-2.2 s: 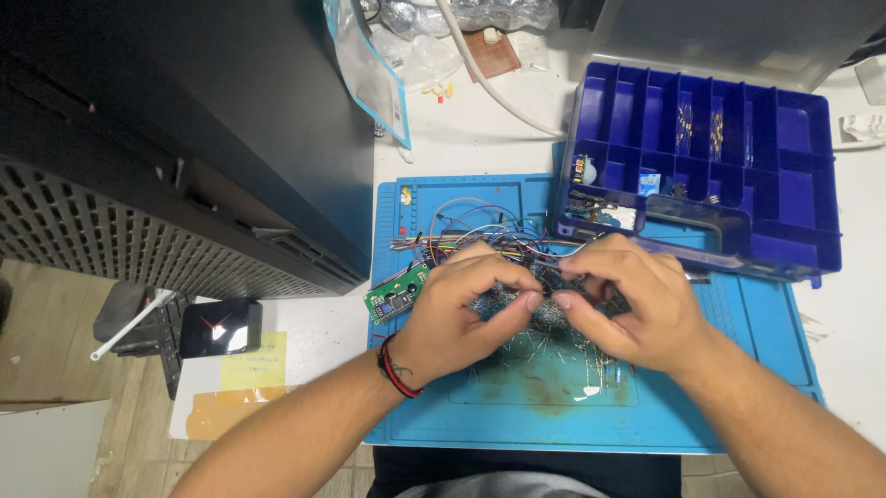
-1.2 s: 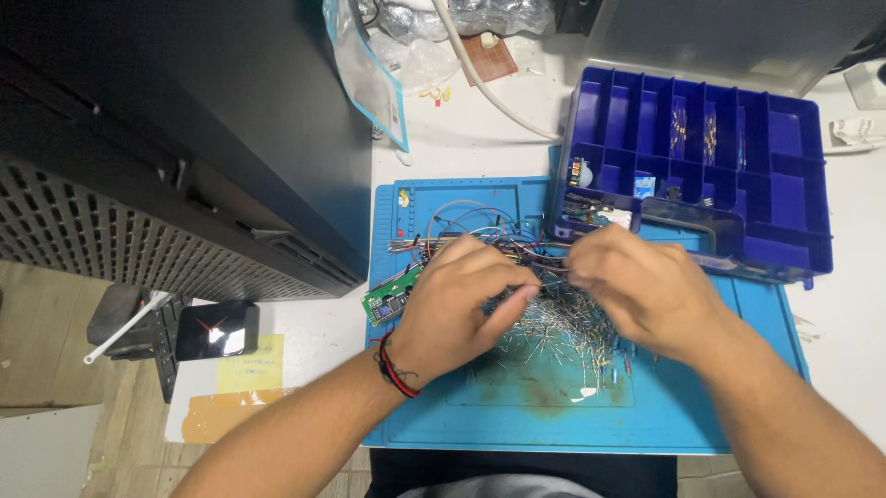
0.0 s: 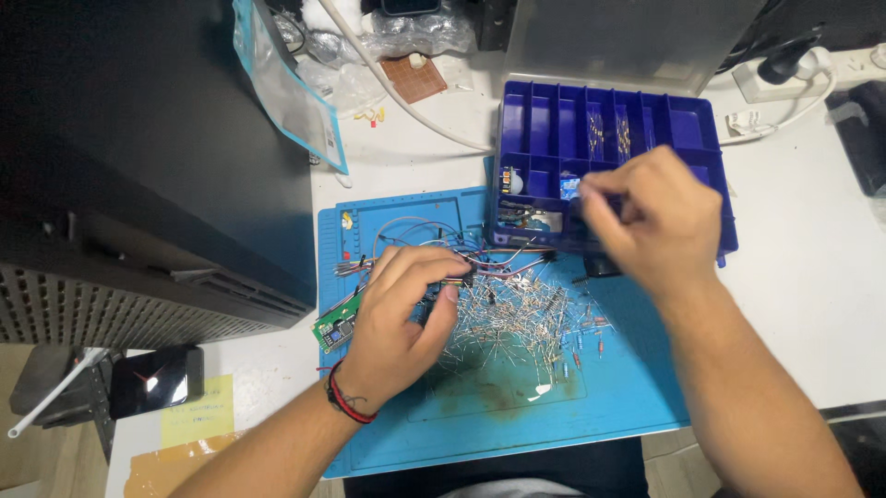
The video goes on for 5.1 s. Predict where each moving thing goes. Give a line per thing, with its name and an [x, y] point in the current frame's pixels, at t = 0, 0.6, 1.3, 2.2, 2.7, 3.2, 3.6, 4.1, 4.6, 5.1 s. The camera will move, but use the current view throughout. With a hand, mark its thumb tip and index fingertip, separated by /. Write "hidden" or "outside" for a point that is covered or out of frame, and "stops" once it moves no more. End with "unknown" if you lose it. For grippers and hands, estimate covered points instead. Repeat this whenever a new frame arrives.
left hand: [452, 284]/[471, 267] [400, 283]/[423, 254] [385, 267]/[406, 245] [399, 272]/[420, 250] [464, 302]/[475, 288] [467, 304]/[471, 298] [466, 301]/[473, 295] [463, 294]/[470, 289] stops
right hand: [584, 181]/[594, 188] [617, 142]/[627, 99] [457, 344]/[463, 312] [472, 341]/[475, 332] [482, 312]/[499, 308] [491, 295]/[498, 293] [492, 290]/[488, 294] [494, 282]/[489, 289] [509, 270]/[500, 260] [491, 283]/[492, 283]

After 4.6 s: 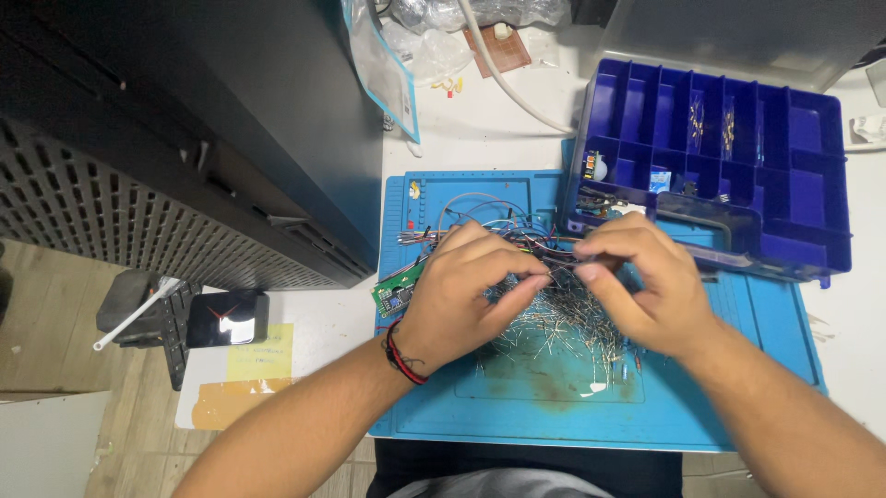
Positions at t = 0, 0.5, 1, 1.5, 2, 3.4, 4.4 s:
small resistor: [555, 274] [557, 275] [557, 276] [557, 279] [557, 278] [699, 143] hidden
left hand: [541, 278]/[548, 271] [544, 278]/[549, 271] [543, 278]/[550, 265] [546, 282]/[551, 271] [544, 280]/[553, 273] [540, 274]/[550, 250] [519, 265]/[541, 242]
right hand: [588, 260]/[579, 249] [567, 271]/[568, 272] [563, 270]/[567, 273] [565, 270]/[569, 276] [560, 274]/[562, 274] [708, 151]/[712, 140] [571, 317]/[575, 291]

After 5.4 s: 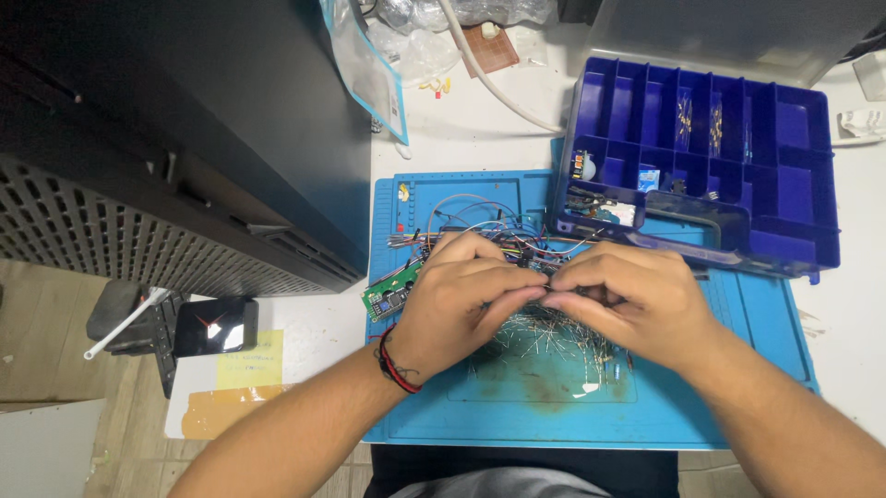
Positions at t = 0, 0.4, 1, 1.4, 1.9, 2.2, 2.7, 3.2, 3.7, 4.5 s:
small resistor: [547, 289] [544, 289] [544, 294] [545, 292] [535, 272] [539, 280] [534, 271] [542, 275] [540, 281] [539, 288]
left hand: [534, 288]/[541, 281] [531, 285]/[540, 278] [532, 292]/[542, 284] [529, 289]/[543, 283] [516, 272]/[524, 276] [527, 281]/[534, 273] [520, 275]/[532, 254] [532, 281]/[534, 268] [528, 277]/[537, 276] [536, 295]/[530, 287]
right hand: [549, 293]/[553, 290] [549, 286]/[549, 289] [552, 294]/[547, 290] [552, 294]/[552, 293] [582, 276]/[594, 277] [546, 280]/[546, 277] [539, 271]/[537, 271] [543, 276]/[550, 282] [547, 279]/[553, 285] [548, 282]/[547, 285]

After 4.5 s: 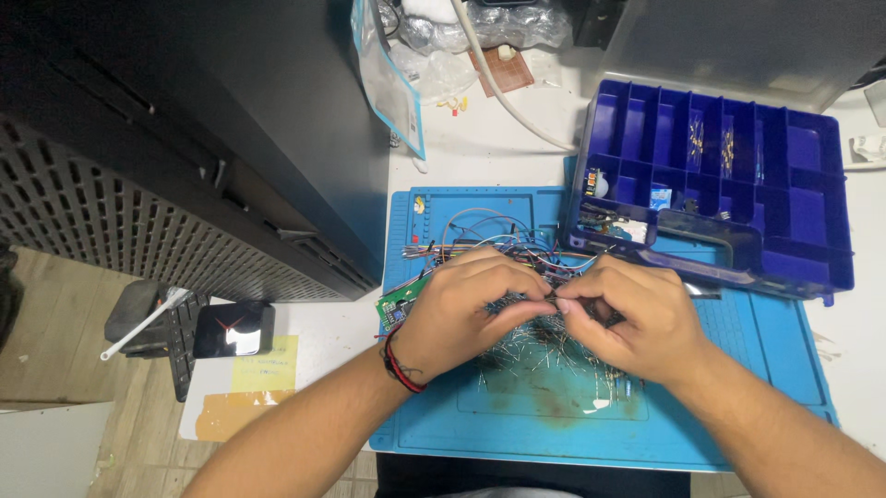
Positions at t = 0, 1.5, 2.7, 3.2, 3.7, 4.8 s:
green LCD module: [401, 303] [401, 303] [401, 303] [401, 303] [425, 293] [475, 256]
small resistor: [554, 300] [559, 312] [747, 139] hidden hidden hidden
left hand: [551, 307]/[546, 299] [552, 311]/[560, 306] [534, 274]/[537, 263] [512, 255]/[511, 231] [449, 273]/[447, 261] [479, 288]/[453, 262]
right hand: [563, 295]/[562, 298] [559, 308]/[563, 311] [754, 158]/[757, 148] [565, 312]/[566, 296] [539, 337]/[535, 300] [542, 338]/[542, 335]

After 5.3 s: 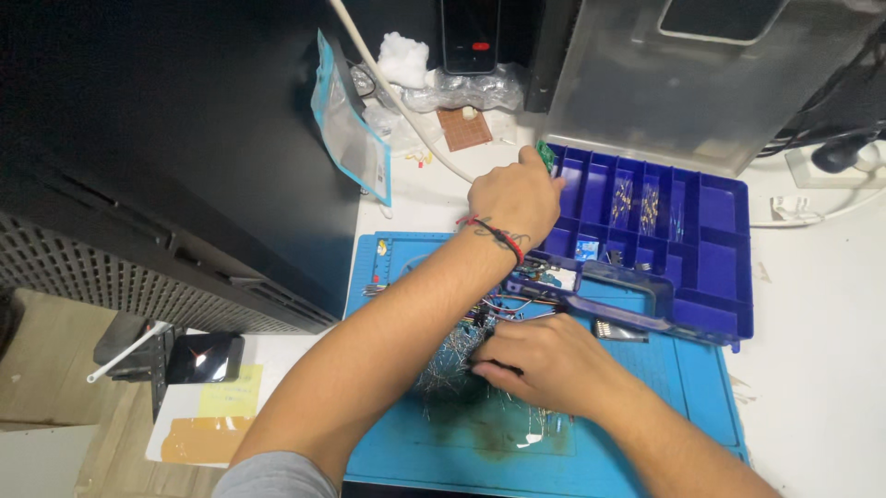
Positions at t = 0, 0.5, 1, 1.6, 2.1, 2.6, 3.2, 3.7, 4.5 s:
green LCD module: [547, 159] [547, 175] [553, 173] [547, 179] stops
left hand: [561, 180]/[527, 171] [543, 183]/[522, 190] [545, 214]/[550, 192] [502, 233]/[515, 207] [394, 274]/[405, 270] [337, 249]/[393, 263] [320, 247]/[389, 262] [366, 336]/[374, 345] [407, 335]/[392, 343]
right hand: [479, 365]/[486, 364] [476, 370]/[483, 367] [477, 376]/[485, 374] [496, 353]/[492, 327] [469, 392]/[471, 350] [439, 405]/[457, 379] [451, 373]/[456, 350] [454, 372]/[459, 356] [454, 377]/[462, 363]

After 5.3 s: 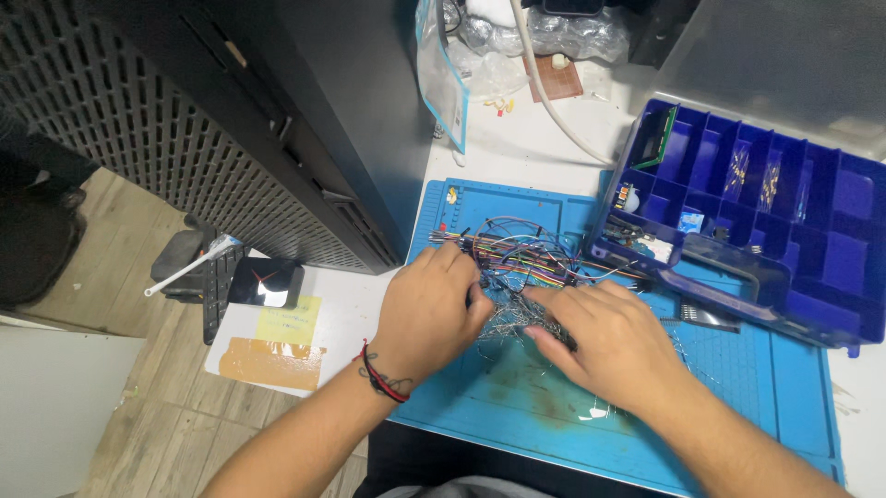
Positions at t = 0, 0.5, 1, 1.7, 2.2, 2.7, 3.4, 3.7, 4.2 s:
small module with white connector: hidden [542, 279] [648, 240] hidden hidden hidden hidden hidden hidden
small blue component: hidden hidden hidden [580, 323] [538, 264] [597, 309] [571, 272] [573, 294] [572, 314]
bundle of multicolored jumper wires: [512, 259] [544, 258] [541, 261] [531, 245] stops
left hand: [475, 289]/[468, 285] [529, 277]/[513, 287] [531, 246]/[526, 258] [570, 317]/[574, 325] [542, 281]/[558, 267] [574, 321]/[604, 313] [552, 282]/[581, 267] [564, 304]/[593, 288] [570, 326]/[576, 306]
right hand: [529, 333]/[529, 296] [546, 300]/[544, 278] [646, 246]/[651, 237] [613, 277]/[624, 240] [576, 291]/[573, 290] [619, 295]/[609, 292] [576, 296]/[575, 294] [577, 292]/[574, 290] [582, 307]/[577, 303]

